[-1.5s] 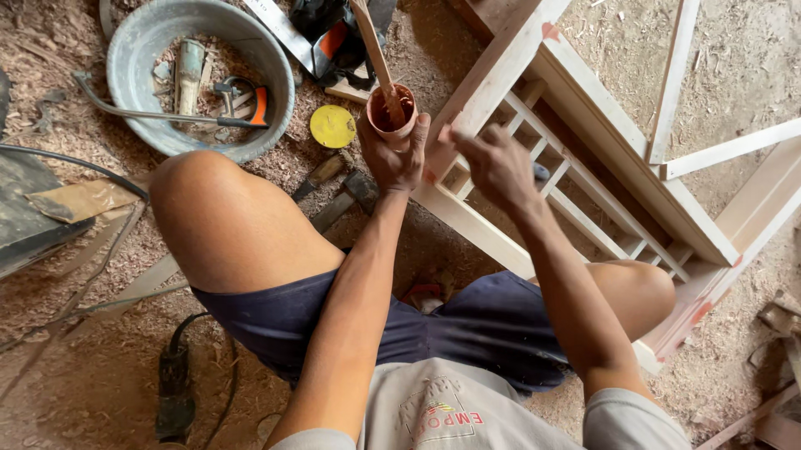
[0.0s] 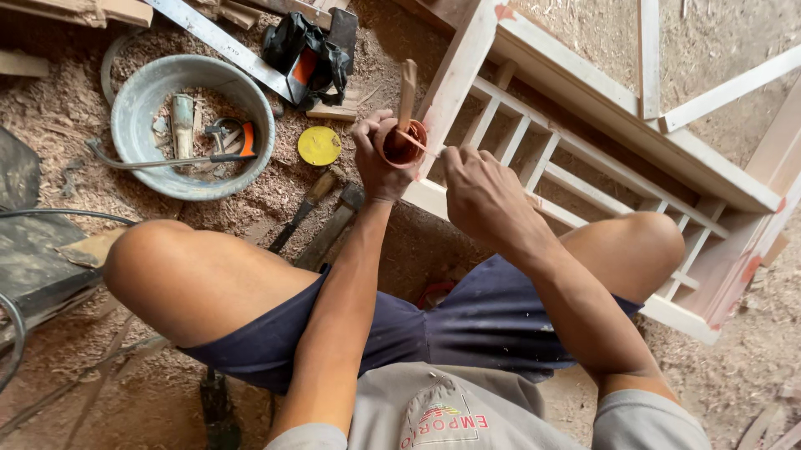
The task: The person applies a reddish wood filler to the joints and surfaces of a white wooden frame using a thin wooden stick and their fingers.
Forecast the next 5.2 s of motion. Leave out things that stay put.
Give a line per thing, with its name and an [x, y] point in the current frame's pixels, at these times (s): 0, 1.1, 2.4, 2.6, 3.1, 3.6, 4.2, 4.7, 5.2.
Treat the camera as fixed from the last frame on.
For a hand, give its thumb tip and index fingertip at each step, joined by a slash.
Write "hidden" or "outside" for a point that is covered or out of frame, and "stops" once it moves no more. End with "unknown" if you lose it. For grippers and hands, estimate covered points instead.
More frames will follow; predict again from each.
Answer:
cup of reddish wood filler with wooden stick: [400, 144] [396, 139] [395, 124] [368, 121] [381, 122] [377, 122] [374, 126] [357, 133] [350, 135]
black-handled putty knife: [441, 156] hidden [464, 168] [486, 153] [447, 141] [487, 142] [478, 118] [403, 35] [408, 72]
left hand: [428, 141]/[381, 122] [417, 150]/[392, 117] [411, 128]/[371, 102] [393, 128]/[349, 109] [398, 132]/[358, 113] [393, 133]/[356, 114] [391, 134]/[350, 117] [379, 128]/[334, 123] [375, 127]/[325, 124]
right hand: [448, 158]/[449, 160] [420, 124]/[434, 139] [470, 180]/[474, 177] [498, 177]/[491, 166] [461, 151]/[438, 131] [472, 155]/[461, 139] [462, 120]/[432, 123] [389, 76]/[380, 74] [391, 110]/[396, 107]

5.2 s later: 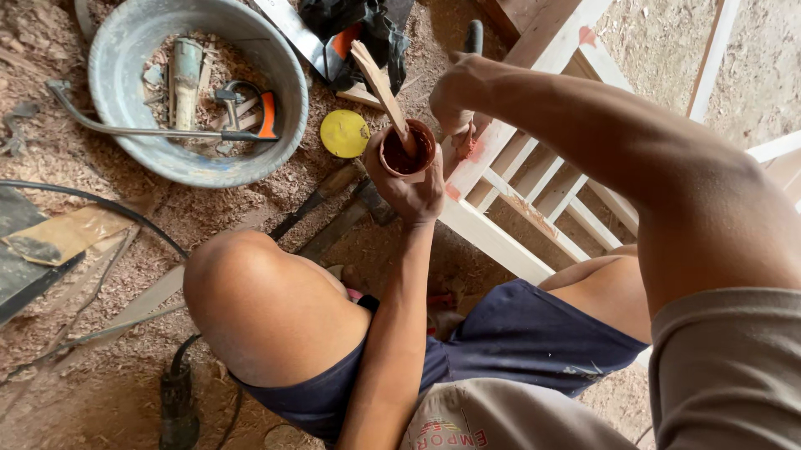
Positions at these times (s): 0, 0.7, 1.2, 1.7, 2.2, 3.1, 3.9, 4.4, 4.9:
black-handled putty knife: [471, 81] [544, 41] [521, 181] [511, 173] [495, 172] [501, 175] [553, 107] [437, 67] [444, 65]
left hand: [437, 147]/[379, 131] [437, 149]/[388, 128] [440, 145]/[389, 125] [436, 146]/[386, 124] [439, 148]/[390, 124] [441, 150]/[401, 124] [442, 148]/[390, 120] [428, 149]/[369, 133] [424, 148]/[365, 135]
right hand: [443, 121]/[444, 114] [473, 80]/[483, 62] [486, 156]/[480, 152] [489, 161]/[482, 156] [490, 166]/[490, 167] [496, 169]/[482, 167] [510, 122]/[528, 142] [436, 136]/[454, 124] [443, 127]/[457, 111]

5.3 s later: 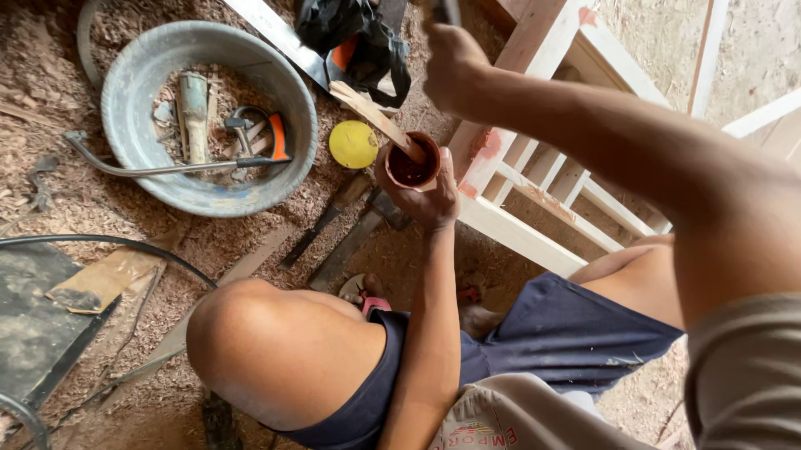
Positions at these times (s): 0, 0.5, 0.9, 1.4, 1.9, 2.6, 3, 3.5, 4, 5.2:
black-handled putty knife: [447, 25] [537, 143] [542, 165] [556, 177] [549, 173] [545, 180] [552, 196] [571, 80] [450, 78] [535, 139]
right hand: [478, 93]/[482, 90] [521, 138]/[512, 135] [521, 147]/[514, 167] [522, 154]/[508, 159] [521, 151]/[499, 153] [509, 165]/[504, 161] [517, 169]/[492, 174] [508, 118]/[518, 117] [446, 130]/[460, 124] [530, 134]/[524, 152]

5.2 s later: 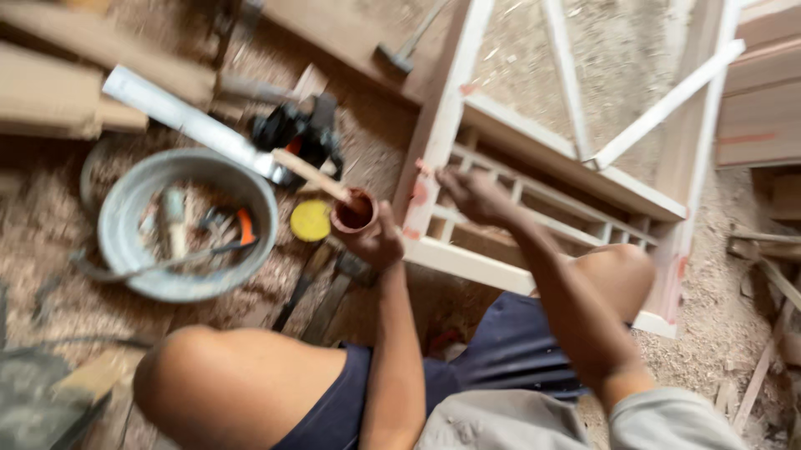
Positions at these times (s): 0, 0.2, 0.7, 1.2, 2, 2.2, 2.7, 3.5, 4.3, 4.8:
cup of reddish wood filler with wooden stick: [354, 211] [379, 198] [442, 130] [482, 83] [471, 87] stops
black-handled putty knife: [444, 179] [479, 206] [587, 205] [607, 212] [564, 204] [533, 215] [472, 224] [465, 224] [513, 213] [457, 243]
bunch of small nails: hidden hidden hidden hidden [473, 216] [456, 227] hidden hidden hidden hidden
left hand: [383, 202]/[339, 200] [408, 198]/[368, 184] [463, 141]/[431, 127] [482, 103]/[469, 68] [467, 198]/[475, 186] [456, 210]/[452, 190] [435, 224]/[429, 202] [422, 218]/[437, 213] [406, 215]/[417, 215] [459, 240]/[468, 251]
right hand: [437, 175]/[442, 191] [479, 198]/[461, 204] [612, 176]/[573, 177] [627, 189]/[590, 186] [571, 187]/[554, 179] [520, 208]/[511, 206] [458, 236]/[455, 233] [455, 234]/[452, 225] [523, 195]/[487, 205] [479, 223]/[438, 217]

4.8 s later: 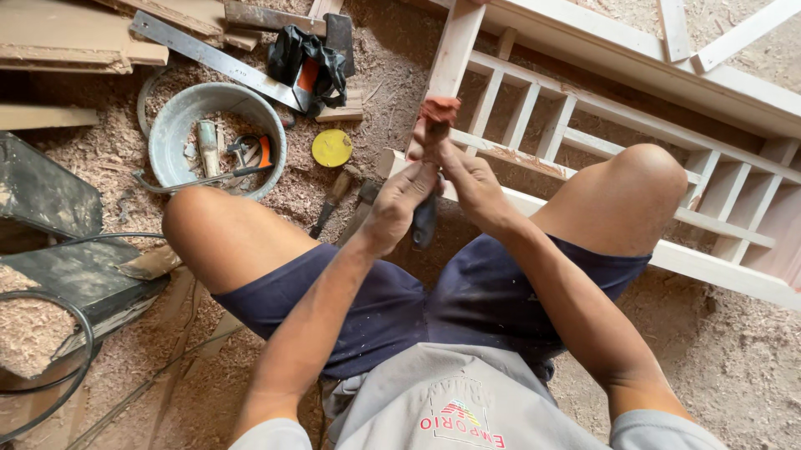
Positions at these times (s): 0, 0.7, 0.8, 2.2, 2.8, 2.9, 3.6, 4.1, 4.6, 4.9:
black-handled putty knife: [431, 169] [379, 171] [350, 144] [373, 130] [357, 137] [360, 133] [368, 141] [379, 138] [365, 150] [382, 135]
left hand: [429, 164]/[449, 179] [379, 174]/[395, 160] [362, 149]/[368, 125] [378, 121]/[410, 123] [368, 130]/[401, 130] [369, 122]/[399, 115] [372, 139]/[403, 126] [387, 136]/[408, 123] [370, 143]/[393, 137] [386, 137]/[410, 121]
right hand: [450, 145]/[416, 140] [441, 167]/[428, 177] [455, 163]/[448, 176] [444, 141]/[451, 168] stops

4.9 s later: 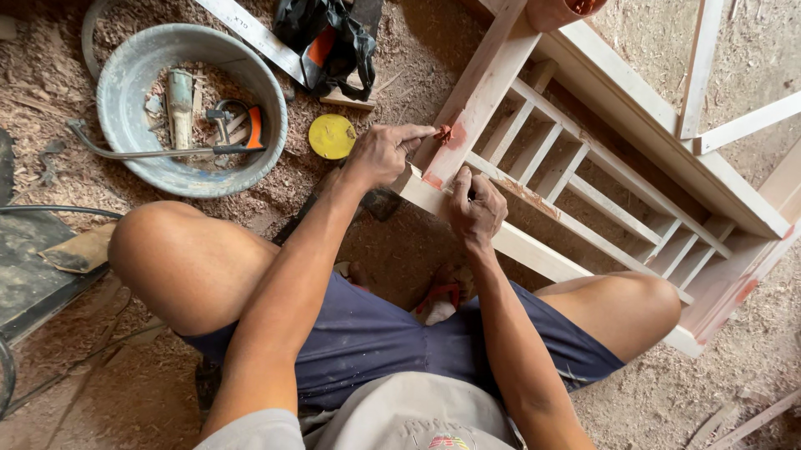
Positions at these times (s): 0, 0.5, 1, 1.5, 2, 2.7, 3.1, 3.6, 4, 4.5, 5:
black-handled putty knife: [398, 141] [381, 152] [370, 137] [424, 206] [417, 208] [404, 177] [423, 194] [465, 192] [518, 192] [508, 162] [516, 162]
bunch of small nails: hidden hidden hidden [467, 225] [451, 214] hidden hidden hidden hidden hidden hidden
left hand: [402, 144]/[431, 134] [401, 148]/[419, 144] [371, 137]/[400, 122] [414, 180]/[445, 173] [398, 178]/[412, 183] [399, 184]/[440, 159] [408, 179]/[441, 161] [415, 176]/[434, 179] [419, 164]/[418, 161] [426, 163]/[422, 166] [425, 168]/[422, 168]
right hand: [466, 170]/[466, 194] [463, 173]/[464, 199] [470, 171]/[466, 188] [473, 184]/[461, 191] [473, 177]/[447, 172] [378, 213]/[424, 163] [433, 226]/[452, 193] [464, 225]/[466, 207] [485, 174]/[491, 149] [459, 157]/[453, 151] [471, 151]/[457, 143]

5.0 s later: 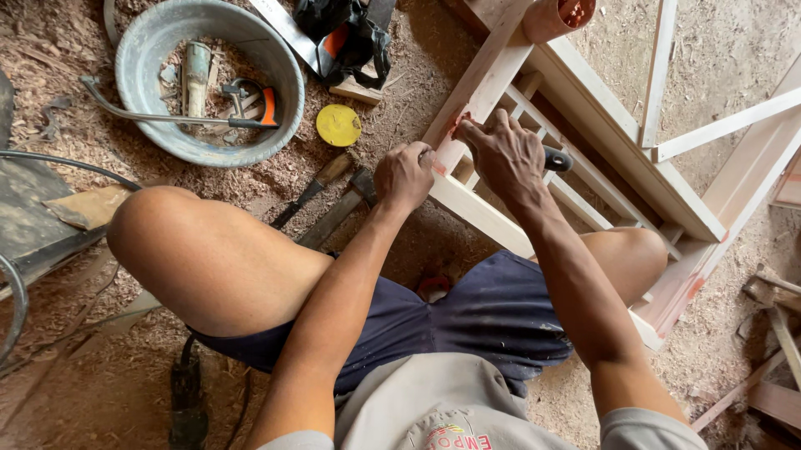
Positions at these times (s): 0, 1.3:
left hand: [430, 154]/[425, 156] [435, 145]/[434, 110]

